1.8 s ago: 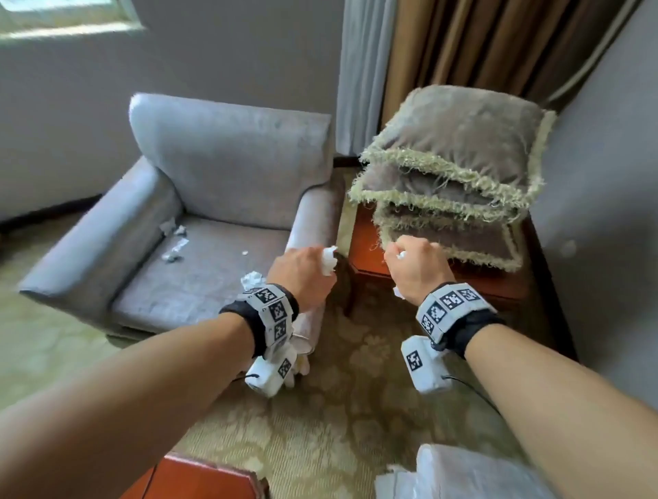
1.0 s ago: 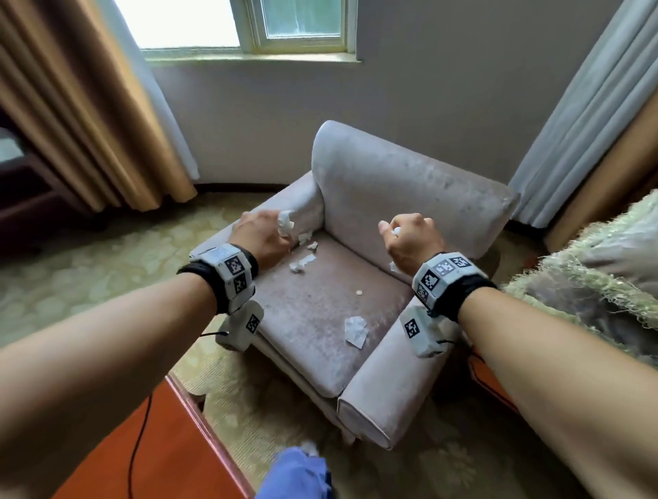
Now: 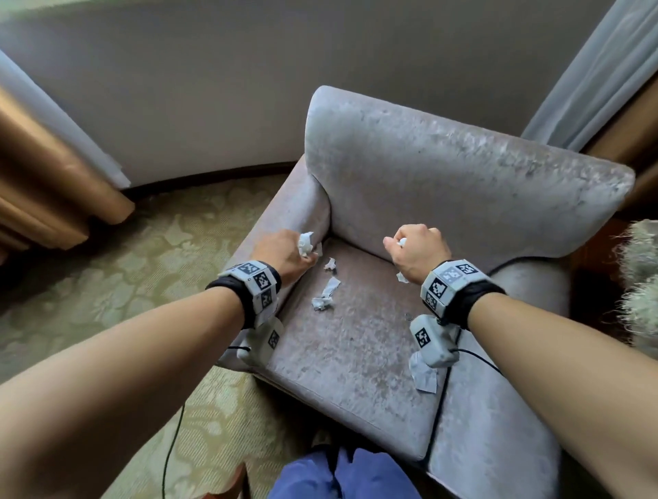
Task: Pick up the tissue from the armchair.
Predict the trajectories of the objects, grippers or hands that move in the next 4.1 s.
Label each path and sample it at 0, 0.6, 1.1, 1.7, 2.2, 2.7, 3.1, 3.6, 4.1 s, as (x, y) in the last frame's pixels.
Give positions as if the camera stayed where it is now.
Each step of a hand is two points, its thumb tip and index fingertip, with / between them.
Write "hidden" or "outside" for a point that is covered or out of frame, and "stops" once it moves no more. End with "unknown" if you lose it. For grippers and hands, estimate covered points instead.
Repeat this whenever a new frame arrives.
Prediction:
large crumpled white tissue wad: (305, 244) (324, 270) (317, 270) (309, 270) (308, 269) (307, 262) (307, 263) (334, 264) (419, 339)
small crumpled white tissue wad: (402, 243) (365, 259) (357, 267) (345, 264) (336, 261) (320, 252) (339, 251) (367, 248) (451, 310)
long twisted tissue scrap: (326, 294) (326, 294) (332, 287) (317, 272) hidden hidden hidden hidden hidden
narrow white tissue scrap: (318, 249) (318, 249) (318, 249) (318, 249) (318, 249) (318, 249) (336, 250) (361, 252) hidden
left hand: (314, 252)/(299, 256) (327, 278)/(319, 277) (329, 303)/(328, 294) (312, 273)/(307, 275) (311, 271)/(306, 273) (311, 266)/(307, 265) (310, 267)/(307, 267) (340, 272)/(332, 270) (413, 343)/(414, 343)
right hand: (388, 241)/(391, 253) (356, 257)/(360, 263) (349, 264)/(352, 270) (325, 262)/(332, 256) (335, 265)/(336, 268) (320, 255)/(320, 256) (310, 258)/(315, 255) (360, 247)/(363, 256) (449, 308)/(451, 310)

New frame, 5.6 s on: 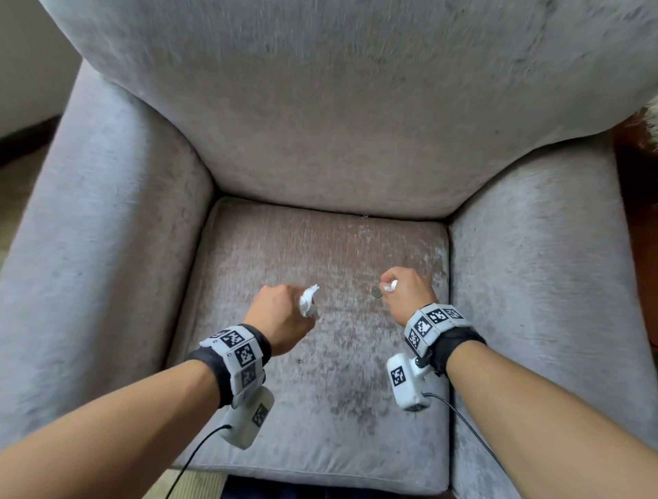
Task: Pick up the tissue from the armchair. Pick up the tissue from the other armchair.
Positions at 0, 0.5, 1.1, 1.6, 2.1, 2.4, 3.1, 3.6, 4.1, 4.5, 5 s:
large crumpled white tissue wad: (308, 300) (293, 298) (342, 287) hidden hidden hidden hidden hidden hidden hidden outside
small crumpled white tissue wad: (392, 285) (378, 294) (407, 282) hidden hidden hidden hidden hidden hidden hidden outside
left hand: (312, 308)/(306, 317) (310, 311)/(297, 308) (359, 304)/(342, 307) unknown
right hand: (386, 287)/(378, 285) (376, 294)/(375, 285) (408, 282)/(414, 285) unknown

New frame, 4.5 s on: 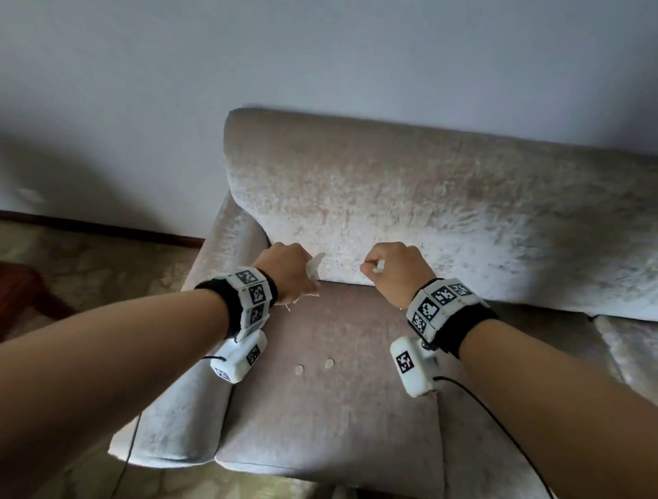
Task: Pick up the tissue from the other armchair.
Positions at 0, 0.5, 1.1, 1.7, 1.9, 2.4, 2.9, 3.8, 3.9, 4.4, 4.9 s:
large crumpled white tissue wad: (314, 266) (305, 355) (300, 365) (301, 339) (302, 339) (320, 319) (552, 246) outside outside outside outside
small crumpled white tissue wad: (379, 265) (357, 332) (349, 346) (328, 362) (328, 366) (352, 339) outside hidden hidden hidden outside
silver coin: (329, 363) (329, 363) (329, 363) (337, 352) (339, 348) (347, 336) hidden hidden hidden hidden hidden
left hand: (323, 289)/(309, 286) (308, 369)/(301, 363) (299, 377)/(295, 364) (305, 346)/(294, 346) (306, 345)/(294, 346) (328, 326)/(313, 330) (568, 268)/(527, 260) outside outside outside outside
right hand: (368, 262)/(366, 272) (347, 331)/(347, 336) (338, 346)/(342, 351) (326, 363)/(326, 354) (328, 366)/(335, 365) (350, 338)/(355, 344) (646, 315)/(657, 320) unknown

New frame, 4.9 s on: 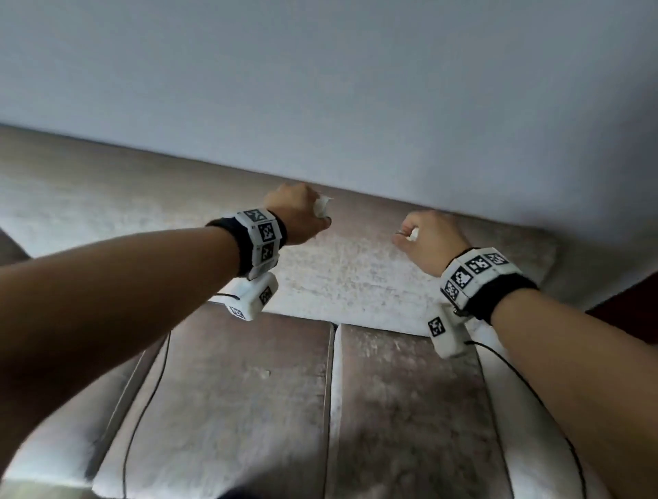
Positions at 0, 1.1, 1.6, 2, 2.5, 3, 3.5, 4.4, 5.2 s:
large crumpled white tissue wad: (322, 207) (266, 367) (271, 368) (288, 352) (382, 318) (417, 323) (419, 325) (428, 323) outside
small crumpled white tissue wad: (413, 235) (325, 347) (329, 344) (359, 339) (462, 351) (459, 372) (451, 372) (461, 356) outside
left hand: (332, 221)/(315, 222) (268, 369)/(265, 368) (271, 367)/(273, 359) (291, 348)/(284, 356) (385, 321)/(381, 327) (420, 324)/(417, 330) (422, 326)/(419, 331) (430, 325)/(427, 332) outside
right hand: (393, 239)/(399, 245) (313, 350)/(321, 353) (319, 344)/(326, 348) (348, 339)/(353, 343) (453, 349)/(456, 351) (452, 371)/(455, 377) (451, 374)/(452, 374) (454, 356)/(461, 361) outside

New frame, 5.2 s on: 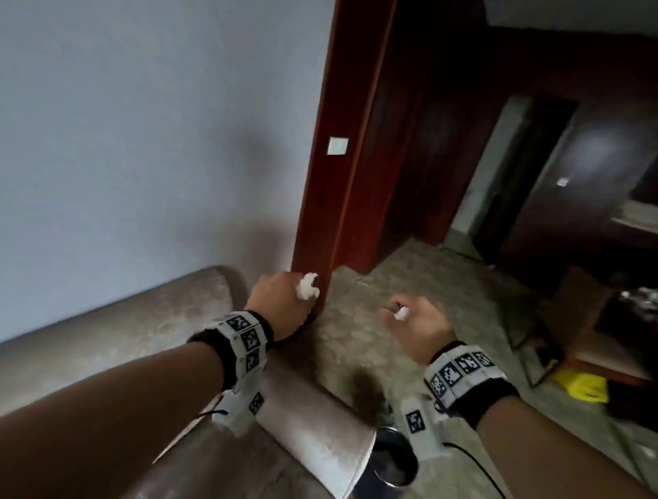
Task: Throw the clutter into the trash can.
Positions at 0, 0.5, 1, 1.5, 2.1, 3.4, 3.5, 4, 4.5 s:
large crumpled white tissue wad: (307, 287) (598, 216) outside outside hidden hidden hidden outside outside
small crumpled white tissue wad: (402, 312) outside outside outside hidden hidden hidden outside hidden
left hand: (316, 290)/(305, 303) (606, 230)/(586, 235) outside outside unknown
right hand: (379, 308)/(396, 325) (645, 258)/outside outside outside unknown

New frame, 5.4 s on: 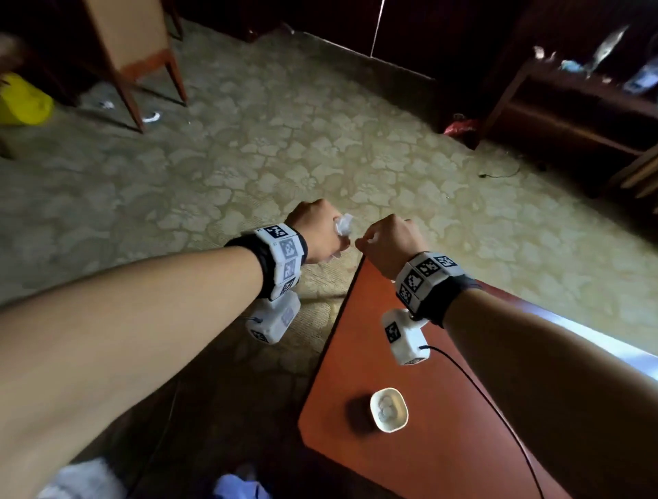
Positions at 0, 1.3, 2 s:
large crumpled white tissue wad: (343, 224) outside outside
small crumpled white tissue wad: (371, 238) outside outside
left hand: (353, 244)/(339, 245) outside outside
right hand: (364, 244)/(374, 257) outside outside

